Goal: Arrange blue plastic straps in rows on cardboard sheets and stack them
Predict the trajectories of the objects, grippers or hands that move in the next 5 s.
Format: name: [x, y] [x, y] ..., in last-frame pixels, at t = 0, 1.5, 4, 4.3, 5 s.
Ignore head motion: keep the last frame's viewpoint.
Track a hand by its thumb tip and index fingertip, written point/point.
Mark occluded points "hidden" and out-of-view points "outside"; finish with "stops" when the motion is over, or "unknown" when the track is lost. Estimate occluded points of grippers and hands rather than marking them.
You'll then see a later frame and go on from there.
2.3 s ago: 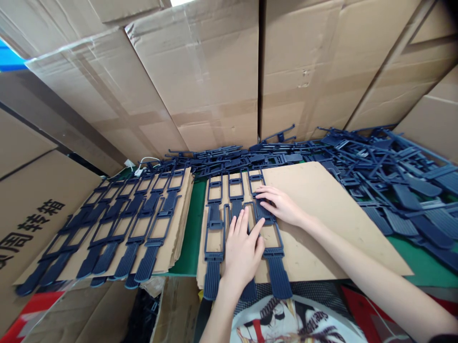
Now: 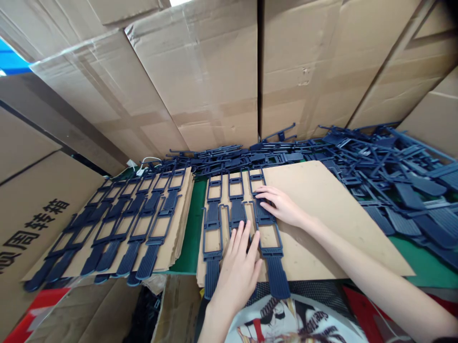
blue plastic strap with ribbed paddle: hidden hidden hidden [353, 162] [305, 170]
blue plastic strap with ribbed paddle: hidden hidden hidden [371, 174] [322, 185]
left hand: [256, 258]/[262, 232] [290, 285]/[291, 247] unknown

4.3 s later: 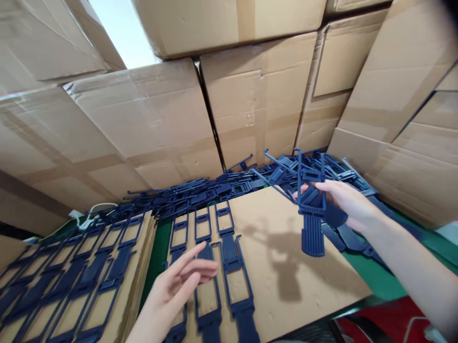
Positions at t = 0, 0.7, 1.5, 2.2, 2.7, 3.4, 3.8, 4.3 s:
blue plastic strap with ribbed paddle: [297, 195] [257, 213] [269, 227] [258, 220] [255, 221] stops
blue plastic strap with ribbed paddle: [312, 206] [273, 226] [345, 263] [362, 270] [352, 269] [346, 270] [327, 276] [283, 278]
right hand: [312, 184]/[302, 190] [275, 236]/[262, 213] [349, 233]/[333, 231] [357, 237]/[349, 239] [347, 240]/[339, 238] [339, 239]/[331, 239] [310, 243]/[307, 245] [276, 249]/[275, 241]

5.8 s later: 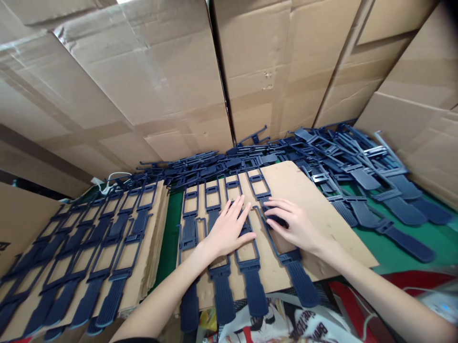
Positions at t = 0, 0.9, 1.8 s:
right hand: [271, 219]/[265, 216] [261, 224]/[258, 202] [258, 221]/[254, 204]

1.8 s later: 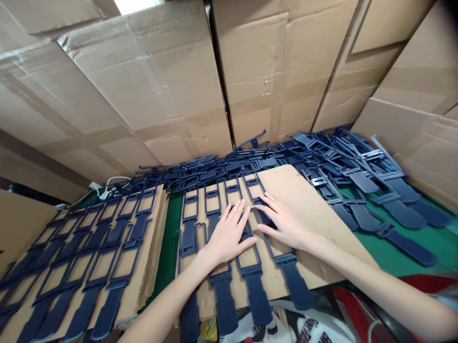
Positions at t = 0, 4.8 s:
right hand: [259, 226]/[255, 208] [291, 211]/[282, 202]

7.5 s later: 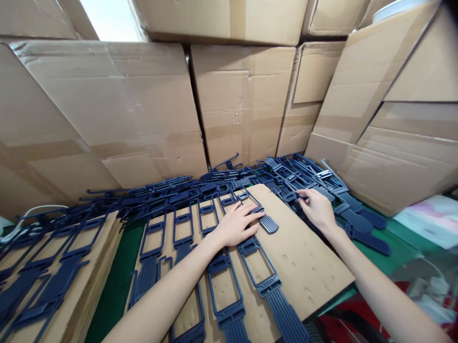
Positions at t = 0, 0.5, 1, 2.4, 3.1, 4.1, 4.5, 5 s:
blue plastic strap with ribbed paddle: [311, 207] [324, 220] [296, 263] [299, 266] [300, 267] [300, 268] stops
right hand: [301, 199]/[296, 194] [310, 193]/[309, 186] [288, 231]/[286, 229] [288, 234]/[286, 232] stops

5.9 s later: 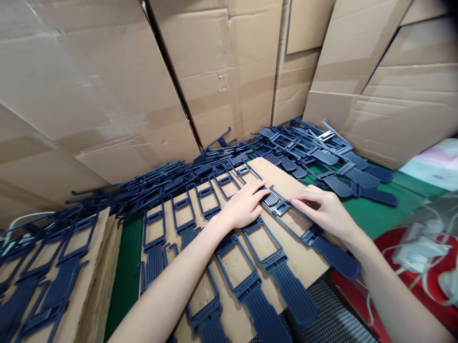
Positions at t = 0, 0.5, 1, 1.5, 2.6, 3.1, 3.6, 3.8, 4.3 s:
blue plastic strap with ribbed paddle: hidden hidden hidden hidden [292, 144] [282, 146] [274, 147] [265, 141] [261, 140]
right hand: [293, 201]/[289, 204] [303, 195]/[297, 195] [283, 164]/[283, 162] [271, 161]/[276, 161] [302, 136]/[303, 135] unknown

